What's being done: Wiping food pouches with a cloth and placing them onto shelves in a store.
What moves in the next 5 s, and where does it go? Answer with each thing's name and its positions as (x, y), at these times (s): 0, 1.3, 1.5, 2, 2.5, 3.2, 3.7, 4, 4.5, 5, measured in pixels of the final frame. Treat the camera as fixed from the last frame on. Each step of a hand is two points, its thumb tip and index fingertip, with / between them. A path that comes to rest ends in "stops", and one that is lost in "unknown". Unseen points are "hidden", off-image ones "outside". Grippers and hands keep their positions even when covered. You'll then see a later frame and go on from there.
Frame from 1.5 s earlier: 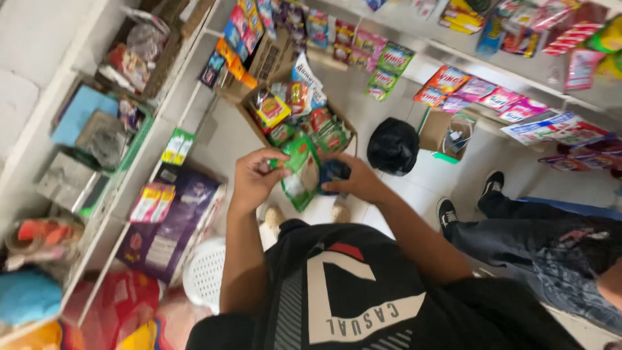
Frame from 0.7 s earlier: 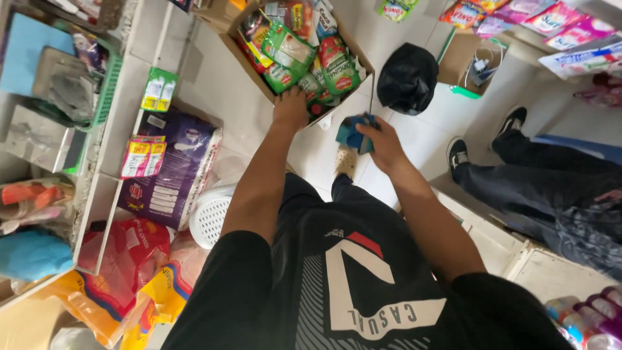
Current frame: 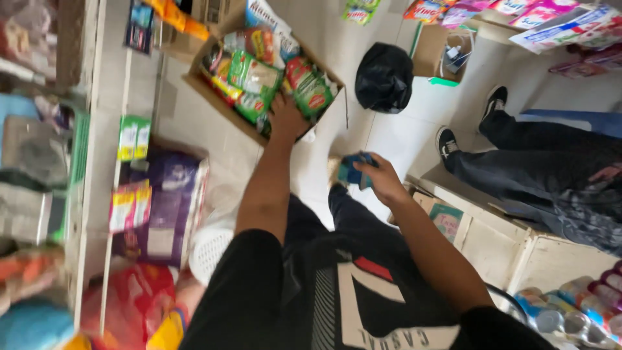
green pineapple chunks pouch: hidden (285, 107) (284, 117) (326, 247) (307, 163) (346, 208) (343, 196) (340, 186) (342, 203) (341, 201)
blue cloth: (355, 170) (376, 182) (373, 171) (311, 238) (362, 222) (367, 265) (357, 249) (355, 256) (362, 259) (367, 270)
left hand: (310, 120)/(286, 94) (295, 119)/(291, 117) (281, 127)/(274, 127) (293, 215)/(307, 217) (293, 190)/(285, 161) (300, 216)/(330, 205) (308, 210)/(331, 188) (313, 201)/(318, 175) (308, 211)/(339, 199) (305, 212)/(337, 197)
right hand: (351, 163)/(355, 156) (377, 176)/(379, 169) (378, 163)/(379, 157) (324, 199)/(313, 210) (351, 231)/(347, 201) (360, 295)/(349, 266) (350, 274)/(339, 262) (353, 273)/(342, 271) (361, 267)/(352, 272) (359, 281)/(358, 281)

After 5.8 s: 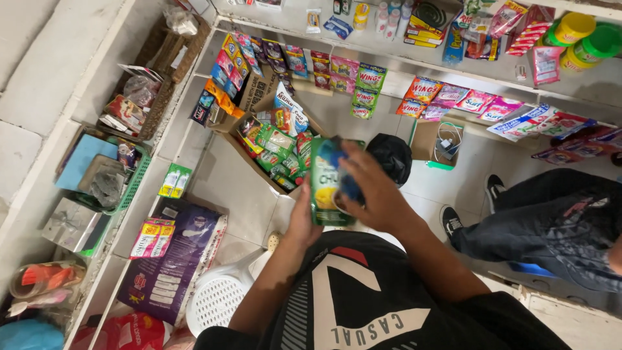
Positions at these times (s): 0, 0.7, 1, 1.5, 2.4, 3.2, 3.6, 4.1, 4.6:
green pineapple chunks pouch: (333, 182) (317, 171) (340, 184) (346, 190) (321, 176) (343, 184) (319, 179) (335, 188) (320, 177)
blue cloth: (341, 173) (314, 181) (325, 166) (326, 176) (334, 190) (328, 193) (339, 179) (333, 189) (340, 194)
left hand: (304, 182)/(319, 164) (277, 181)/(305, 159) (299, 188)/(326, 170) (305, 190)/(336, 173) (286, 188)/(311, 167) (311, 190)/(335, 188) (285, 186)/(308, 165) (302, 188)/(327, 172) (292, 190)/(308, 171)
right hand: (339, 196)/(338, 158) (332, 213)/(314, 187) (337, 189)/(330, 164) (331, 200)/(323, 173) (331, 211)/(326, 194) (323, 212)/(323, 201) (329, 195)/(329, 172) (339, 209)/(329, 190) (340, 206)/(340, 187)

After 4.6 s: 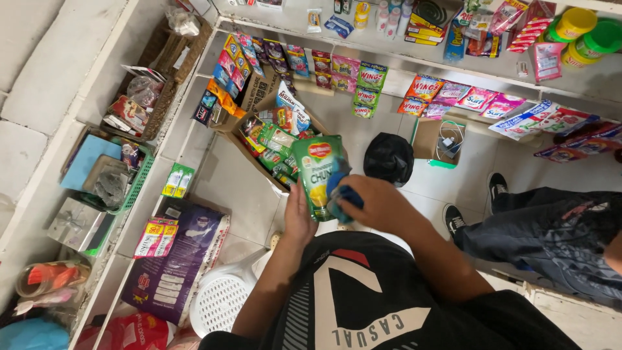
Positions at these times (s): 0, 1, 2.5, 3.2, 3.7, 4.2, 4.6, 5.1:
green pineapple chunks pouch: (322, 177) (345, 194) (340, 181) (340, 200) (286, 214) (275, 249) (260, 257) (245, 259)
blue cloth: (341, 193) (355, 177) (339, 178) (321, 203) (260, 235) (246, 286) (224, 284) (202, 303)
left hand: (294, 190)/(309, 170) (315, 193)/(337, 178) (300, 178)/(331, 165) (307, 194)/(335, 193) (253, 209)/(279, 204) (249, 232)/(273, 230) (241, 241)/(258, 240) (220, 235)/(247, 234)
right hand: (341, 205)/(341, 186) (350, 179)/(353, 164) (329, 196)/(335, 159) (306, 210)/(322, 168) (275, 250)/(255, 244) (253, 292)/(250, 284) (245, 295)/(217, 282) (206, 319)/(208, 311)

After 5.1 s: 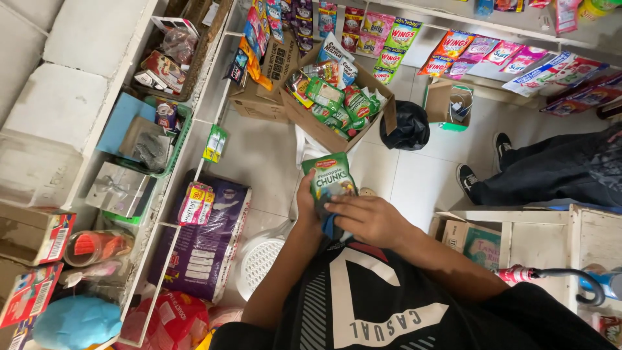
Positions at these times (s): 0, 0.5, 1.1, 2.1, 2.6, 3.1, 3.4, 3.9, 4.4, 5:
green pineapple chunks pouch: (332, 191) (329, 185) (338, 183) (323, 179) (320, 177) (326, 178) (338, 179) (346, 189) (341, 187) (348, 188)
blue cloth: (334, 211) (330, 204) (343, 164) (330, 196) (316, 197) (317, 190) (352, 158) (355, 158) (362, 151) (360, 156)
left hand: (307, 168)/(332, 168) (306, 159)/(340, 161) (315, 162)/(335, 160) (286, 163)/(319, 161) (272, 163)/(320, 163) (282, 168)/(319, 163) (294, 166)/(330, 162) (308, 173)/(346, 174) (296, 173)/(340, 175) (302, 182)/(333, 176)
right hand: (345, 222)/(337, 220) (343, 211)/(329, 207) (354, 181)/(355, 153) (335, 205)/(332, 203) (340, 214)/(321, 207) (340, 204)/(315, 195) (356, 174)/(350, 149) (360, 175)/(352, 153) (366, 165)/(358, 143) (364, 172)/(354, 151)

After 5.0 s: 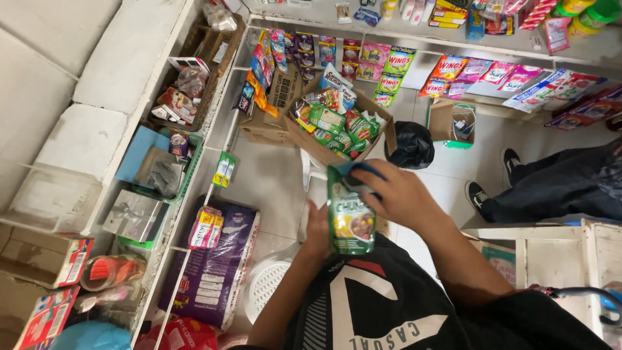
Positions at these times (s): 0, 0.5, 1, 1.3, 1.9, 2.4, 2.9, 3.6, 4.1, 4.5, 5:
green pineapple chunks pouch: (351, 209) (356, 192) (357, 182) (335, 166) (343, 174) (335, 172) (321, 163) (356, 189) (346, 179) (336, 177) (324, 173)
blue cloth: (358, 177) (366, 160) (366, 152) (342, 182) (356, 166) (350, 178) (345, 177) (356, 166) (354, 170) (354, 176) (357, 190)
left hand: (306, 205)/(337, 198) (311, 174)/(357, 173) (316, 163)/(355, 162) (292, 160)/(326, 152) (300, 165)/(341, 158) (294, 163)/(331, 155) (279, 158)/(312, 149) (323, 157)/(361, 168) (305, 160)/(342, 162) (304, 162)/(333, 158) (294, 163)/(311, 156)
right hand: (363, 192)/(352, 173) (367, 179)/(359, 157) (374, 172)/(363, 151) (355, 197)/(342, 178) (365, 181)/(354, 162) (358, 193)/(349, 173) (357, 195)/(343, 174) (351, 180)/(349, 155) (344, 184)/(348, 159) (349, 180)/(353, 161) (345, 188)/(348, 170)

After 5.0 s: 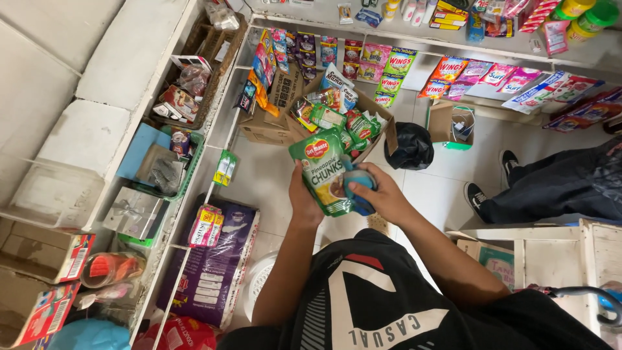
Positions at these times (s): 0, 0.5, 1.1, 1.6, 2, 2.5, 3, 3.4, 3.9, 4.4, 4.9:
green pineapple chunks pouch: (326, 173) (326, 185) (304, 208) (325, 259) outside outside outside outside outside outside outside
blue cloth: (359, 191) (324, 202) (308, 200) (320, 245) outside outside outside outside outside outside (553, 334)
left hand: (296, 163)/(313, 156) (302, 170)/(317, 162) (283, 200)/(295, 190) (310, 280)/(314, 260) outside outside outside outside outside outside outside
right hand: (347, 188)/(350, 170) (322, 214)/(322, 193) (316, 216)/(308, 207) (340, 246)/(325, 246) (423, 347)/outside outside outside outside (537, 341)/outside (553, 345)/outside (536, 333)/outside

